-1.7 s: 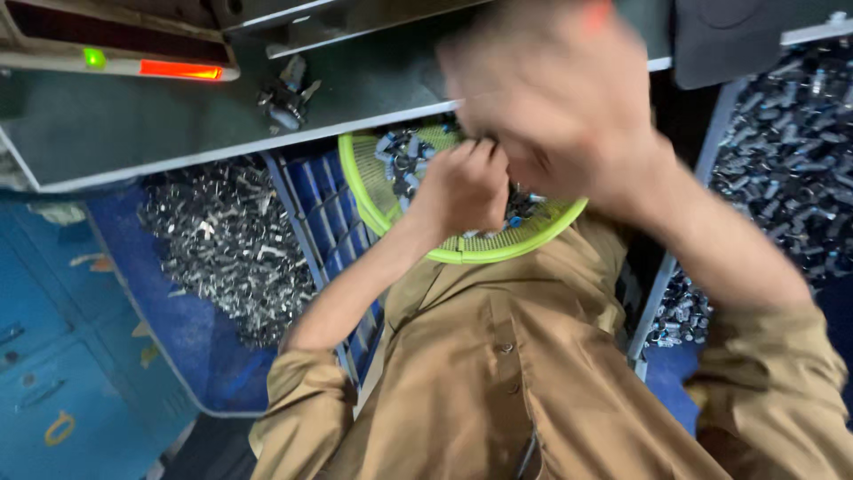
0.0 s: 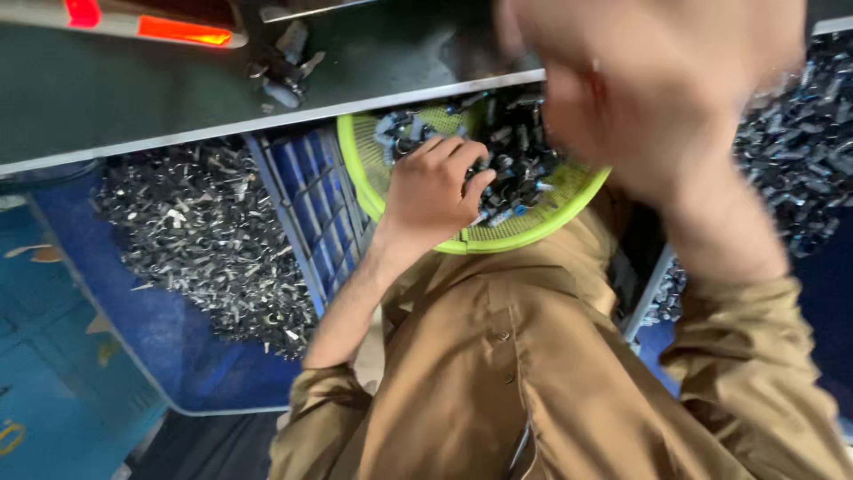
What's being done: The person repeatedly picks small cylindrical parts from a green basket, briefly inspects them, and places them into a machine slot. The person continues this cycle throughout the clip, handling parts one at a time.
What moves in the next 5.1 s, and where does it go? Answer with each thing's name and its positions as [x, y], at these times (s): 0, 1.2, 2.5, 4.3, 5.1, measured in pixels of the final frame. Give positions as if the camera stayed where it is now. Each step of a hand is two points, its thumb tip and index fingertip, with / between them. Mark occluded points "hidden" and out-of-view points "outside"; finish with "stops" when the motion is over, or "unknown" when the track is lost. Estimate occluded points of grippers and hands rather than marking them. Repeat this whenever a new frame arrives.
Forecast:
left hand: [489, 172]/[484, 162] [498, 180]/[499, 156] [395, 193]/[427, 192] [435, 252]/[455, 197] outside/[562, 445]
right hand: [589, 42]/[585, 42] [522, 175]/[524, 153] unknown

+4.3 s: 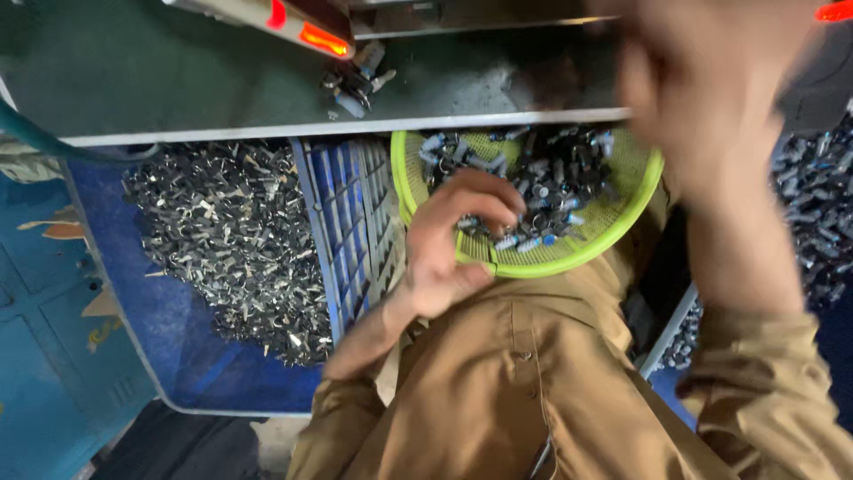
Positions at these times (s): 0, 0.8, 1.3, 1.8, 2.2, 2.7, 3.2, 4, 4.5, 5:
grey lock cylinder with blue tip: hidden hidden hidden [581, 141] [548, 216] [597, 132] hidden hidden hidden hidden
left hand: [481, 269]/[499, 220] outside/[577, 474] [519, 369]/[572, 318] [514, 267]/[510, 236] [546, 230]/[534, 210] [482, 215]/[482, 206] [469, 224]/[476, 225] [485, 191]/[491, 176] [492, 247]/[495, 225] [531, 177]/[534, 173]
right hand: [601, 81]/[639, 8] outside/[505, 469] [561, 330]/[549, 238] [580, 153]/[592, 139] [556, 217]/[567, 213] [575, 151]/[636, 109] outside [549, 189]/[564, 174] unknown

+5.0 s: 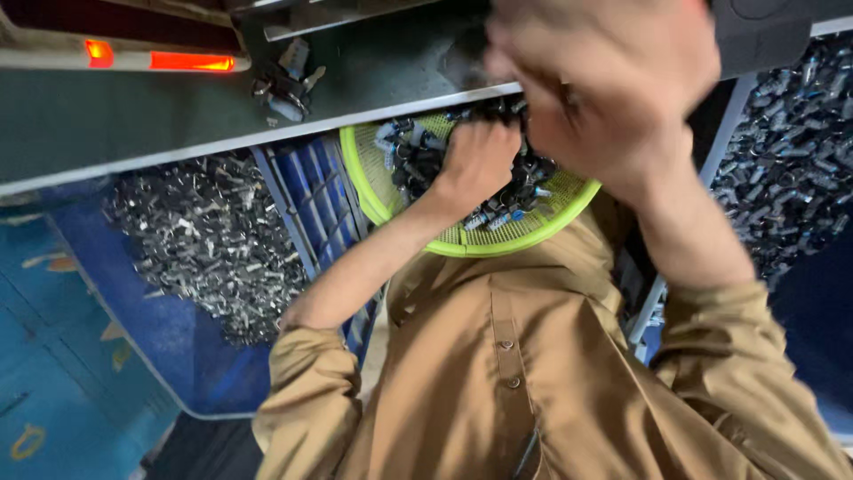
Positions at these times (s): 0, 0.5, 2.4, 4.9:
left hand: [506, 147]/[508, 142] [480, 192]/[464, 147] [272, 277]/[341, 254] [385, 119]/[374, 116]
right hand: [546, 66]/[537, 68] [492, 178]/[496, 171] [592, 56]/[579, 40] outside

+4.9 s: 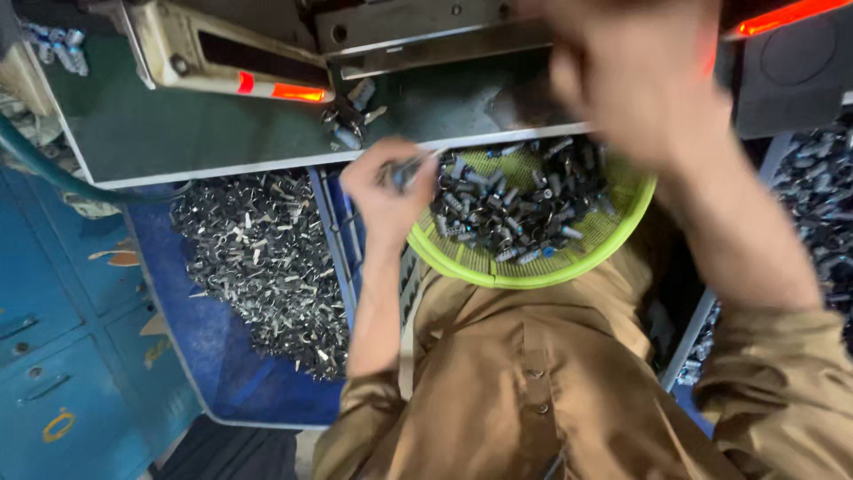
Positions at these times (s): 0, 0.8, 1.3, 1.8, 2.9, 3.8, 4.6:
grey lock cylinder with blue tip: [404, 172] [521, 193] hidden hidden hidden hidden hidden
left hand: [431, 154]/[422, 151] [493, 205]/[482, 197] [489, 267]/[497, 235] [544, 219]/[559, 204] [509, 234]/[510, 215] [450, 214]/[471, 219] [498, 208]/[490, 193]
right hand: [583, 51]/[574, 36] [515, 197]/[539, 173] unknown

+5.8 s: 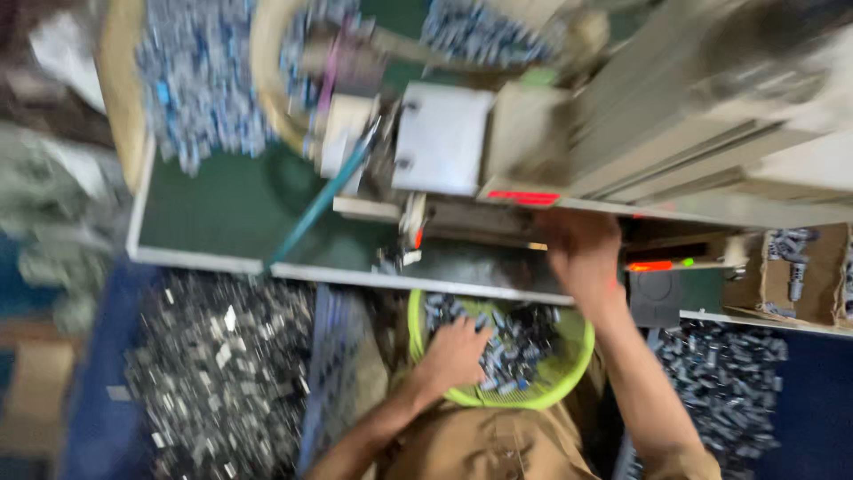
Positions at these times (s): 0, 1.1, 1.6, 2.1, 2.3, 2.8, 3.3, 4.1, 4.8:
grey lock cylinder with blue tip: hidden hidden [481, 352] [472, 333] [462, 335] [500, 356] [539, 332] hidden hidden
grey lock cylinder with blue tip: hidden hidden hidden hidden hidden hidden hidden [485, 342] [518, 350]
left hand: [480, 372]/[488, 332] [467, 297]/[459, 300] [458, 328]/[454, 326] [448, 339]/[446, 321] [451, 332]/[448, 323] [482, 369]/[495, 352] [479, 395]/[488, 390] [452, 374]/[449, 374] [506, 372]/[502, 358]
right hand: [555, 237]/[542, 227] [493, 360]/[504, 339] [473, 369]/[483, 333] [478, 342]/[480, 331] [478, 346]/[479, 335] [493, 363]/[517, 343] [531, 341]/[543, 321] [488, 351]/[494, 326] [521, 342]/[532, 330]

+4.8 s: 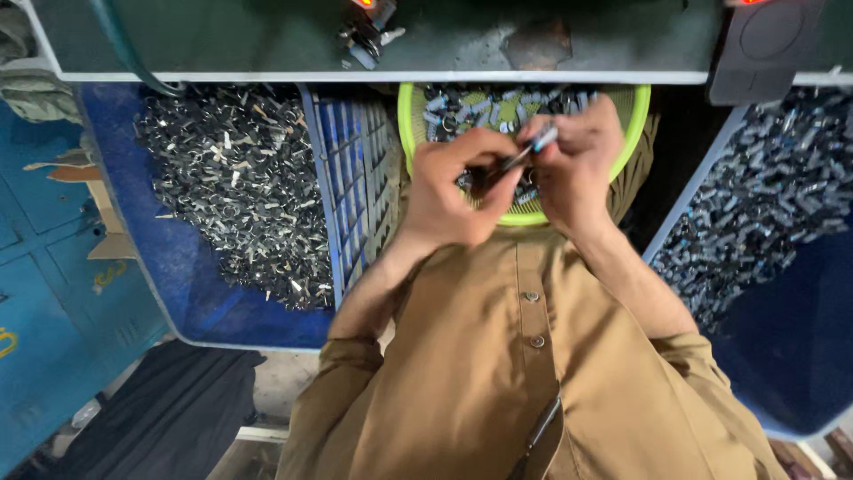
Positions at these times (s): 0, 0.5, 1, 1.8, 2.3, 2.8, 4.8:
grey lock cylinder with blue tip: hidden hidden hidden [545, 139] [579, 62] hidden hidden
left hand: [515, 166]/[510, 150] [490, 166]/[486, 147] [497, 170]/[504, 168] [526, 150]/[520, 141] [491, 151]/[491, 138] [460, 146]/[474, 158] [485, 126]/[482, 109]

